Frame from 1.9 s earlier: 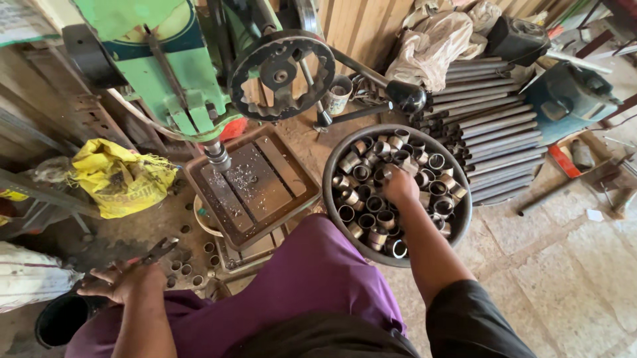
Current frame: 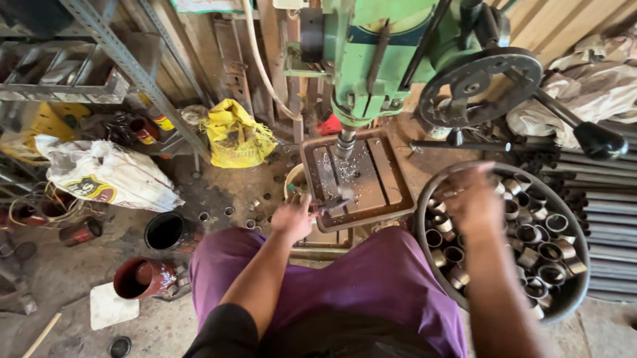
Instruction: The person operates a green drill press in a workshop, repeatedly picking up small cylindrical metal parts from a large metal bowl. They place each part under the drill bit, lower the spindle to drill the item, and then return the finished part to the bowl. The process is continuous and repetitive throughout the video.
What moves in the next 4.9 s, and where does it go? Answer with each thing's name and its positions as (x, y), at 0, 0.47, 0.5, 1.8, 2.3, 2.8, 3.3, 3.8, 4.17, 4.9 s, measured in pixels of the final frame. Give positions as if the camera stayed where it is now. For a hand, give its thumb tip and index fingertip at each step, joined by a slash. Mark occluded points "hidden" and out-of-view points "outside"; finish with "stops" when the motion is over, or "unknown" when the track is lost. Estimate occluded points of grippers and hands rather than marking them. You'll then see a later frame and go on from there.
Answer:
metal pliers: (328, 206) (317, 185) (318, 186) stops
drill press feed lever with black knobs: (557, 107) (572, 116) (572, 116) (474, 129) (471, 128) (471, 128) (522, 39) (520, 49) (490, 120) (465, 124)
short metal sleeve: (345, 195) (335, 174) (335, 175) (332, 177) stops
left hand: (317, 213)/(309, 197) (313, 194)/(304, 187) (313, 194)/(304, 188) (309, 197)/(300, 190) stops
right hand: (470, 175)/(460, 182) (586, 124)/(570, 124) (586, 130)/(574, 131) (466, 144)/(467, 138) (466, 143)/(466, 139) (476, 136)/(467, 149) (554, 18)/outside (564, 58)/(532, 61) (488, 152)/(487, 141) (461, 137)/(459, 138)

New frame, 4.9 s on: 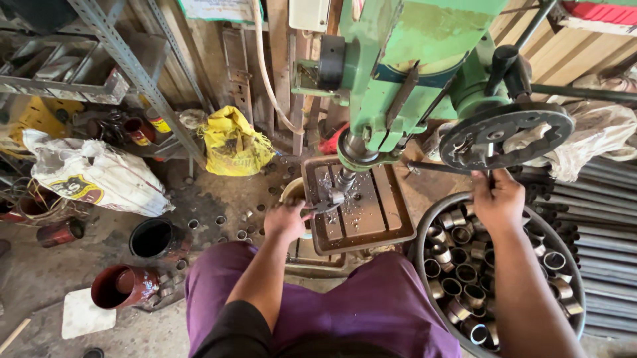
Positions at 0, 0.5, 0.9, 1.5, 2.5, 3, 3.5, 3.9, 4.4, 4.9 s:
metal pliers: (320, 207) (338, 205) (316, 207) (240, 223) (356, 238) (355, 232) (323, 211) (321, 207) stops
drill press feed lever with black knobs: (491, 164) (577, 176) (607, 173) (607, 173) (607, 173) (607, 173) (584, 165) (539, 171) (526, 171) (497, 168)
short metal sleeve: (336, 197) (358, 191) (334, 194) hidden hidden hidden hidden hidden hidden hidden
short metal sleeve: hidden hidden hidden (447, 248) (385, 225) (375, 222) (341, 202) (339, 200) stops
left hand: (311, 215)/(304, 207) (320, 223)/(316, 203) (304, 221)/(299, 207) (253, 234)/(233, 218) (327, 254)/(338, 247) (328, 244)/(338, 234) (315, 217)/(307, 208) (313, 213)/(308, 203) stops
right hand: (477, 171)/(475, 172) (614, 211)/outside (608, 249)/outside (444, 255)/(443, 243) (384, 236)/(390, 213) (386, 224)/(396, 206) (627, 154)/(597, 149) (542, 185)/(534, 196) (526, 181)/(519, 191) (503, 179)/(503, 179)

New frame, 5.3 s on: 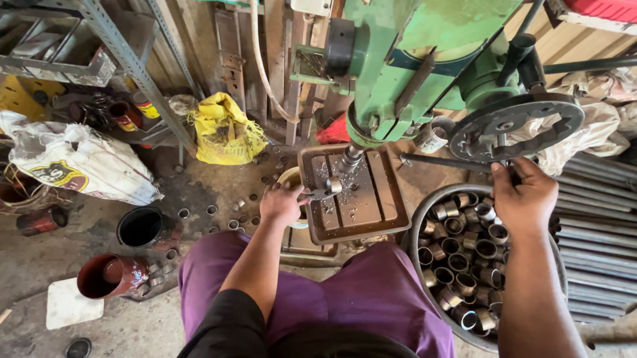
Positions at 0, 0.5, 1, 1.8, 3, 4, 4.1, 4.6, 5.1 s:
metal pliers: (317, 194) (317, 194) (317, 193) (317, 195) (317, 192) (312, 194) (312, 196) (237, 205) (260, 203)
drill press feed lever with black knobs: (503, 154) (502, 157) (501, 157) (551, 17) (508, 151) outside stops
short metal sleeve: (334, 185) (334, 185) (335, 187) (333, 186) (333, 182) (328, 180) (328, 183) (246, 200) (187, 219)
left hand: (308, 199)/(302, 189) (309, 200)/(301, 188) (310, 203)/(302, 194) (307, 202)/(301, 192) (304, 202)/(300, 196) (300, 208)/(294, 191) (297, 208)/(293, 194) (251, 207)/(224, 197) (260, 219)/(260, 202)
right hand: (496, 167)/(496, 166) (493, 166)/(496, 166) (490, 162)/(490, 164) (600, 11)/(560, 1) (486, 158)/(491, 155) (618, 234)/outside (526, 232)/(522, 228) (450, 282)/(445, 276) (464, 263)/(461, 250)

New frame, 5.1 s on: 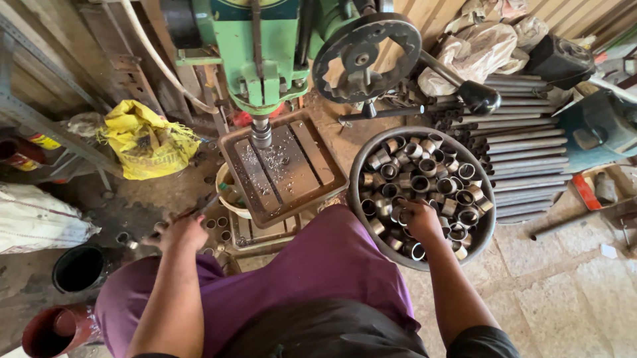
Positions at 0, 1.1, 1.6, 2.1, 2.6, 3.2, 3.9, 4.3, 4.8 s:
metal pliers: (196, 212) (301, 216) (257, 195) (251, 186) stops
drill press feed lever with black knobs: (440, 70) (440, 70) (440, 70) (429, 84) (408, 86) (393, 100) (390, 103) stops
short metal sleeve: (404, 215) (325, 204) (273, 179) (266, 171) stops
left hand: (199, 227)/(196, 211) (284, 231)/(289, 227) (246, 202)/(240, 194) (245, 194)/(235, 188) (248, 195)/(238, 190) (248, 196)/(234, 190) (246, 196)/(234, 190) stops
right hand: (405, 210)/(400, 200) (330, 201)/(318, 193) (458, 117)/(431, 112) (450, 102)/(438, 82) (425, 105)/(416, 108) (399, 122)/(399, 102) (395, 122)/(397, 105) (388, 120)/(390, 105) (385, 118)/(383, 115)

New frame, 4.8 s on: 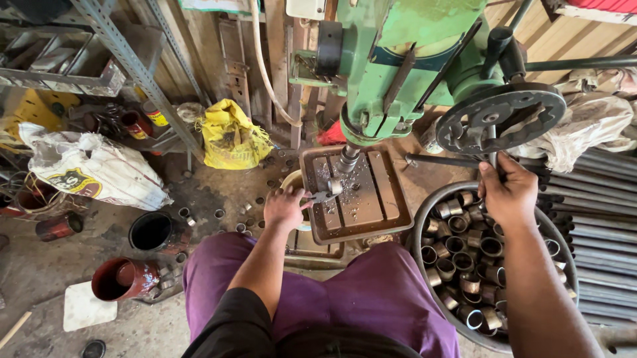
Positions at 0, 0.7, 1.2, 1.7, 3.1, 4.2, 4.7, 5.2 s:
metal pliers: (318, 197) (317, 197) (316, 200) (319, 199) (312, 202) (256, 201) (316, 201) (367, 242)
drill press feed lever with black knobs: (493, 151) (555, 61) (565, 117) (512, 145) (611, 156) stops
short metal sleeve: hidden hidden hidden hidden hidden hidden (454, 252) (431, 234)
left hand: (310, 202)/(300, 193) (310, 203)/(299, 195) (309, 207)/(297, 195) (311, 207)/(298, 197) (294, 224)/(298, 215) (255, 214)/(243, 204) (297, 221)/(302, 211) (345, 257)/(360, 248)
right hand: (482, 163)/(479, 160) (579, 38)/(519, 18) (545, 109)/(532, 106) (502, 167)/(505, 151) (532, 207)/(607, 205) (434, 270)/(439, 265) (444, 253)/(456, 248) (448, 233)/(444, 216)

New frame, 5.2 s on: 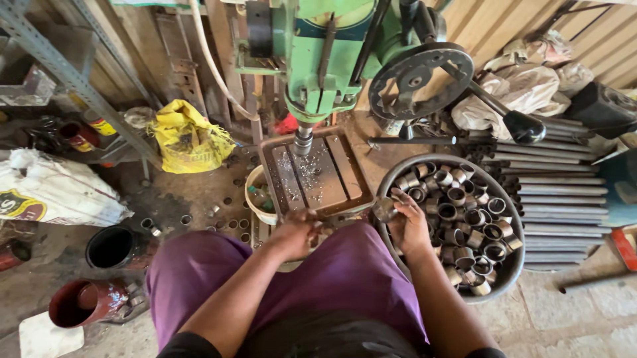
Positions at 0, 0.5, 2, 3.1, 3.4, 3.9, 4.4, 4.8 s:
metal pliers: (326, 225) (334, 215) (281, 186) stops
drill press feed lever with black knobs: (485, 96) (485, 96) (474, 89) (401, 97) (396, 100) (382, 109) (372, 108) (371, 107)
short metal sleeve: (384, 209) (359, 208) (297, 174) stops
left hand: (306, 242)/(321, 231) (316, 238)/(323, 231) (274, 195)/(265, 187) stops
right hand: (399, 205)/(394, 190) (373, 197)/(364, 192) (522, 97)/(497, 101) (441, 134)/(437, 127) (427, 133)/(425, 123) (423, 135)/(427, 122) (427, 135)/(427, 137) (428, 136)/(427, 134)

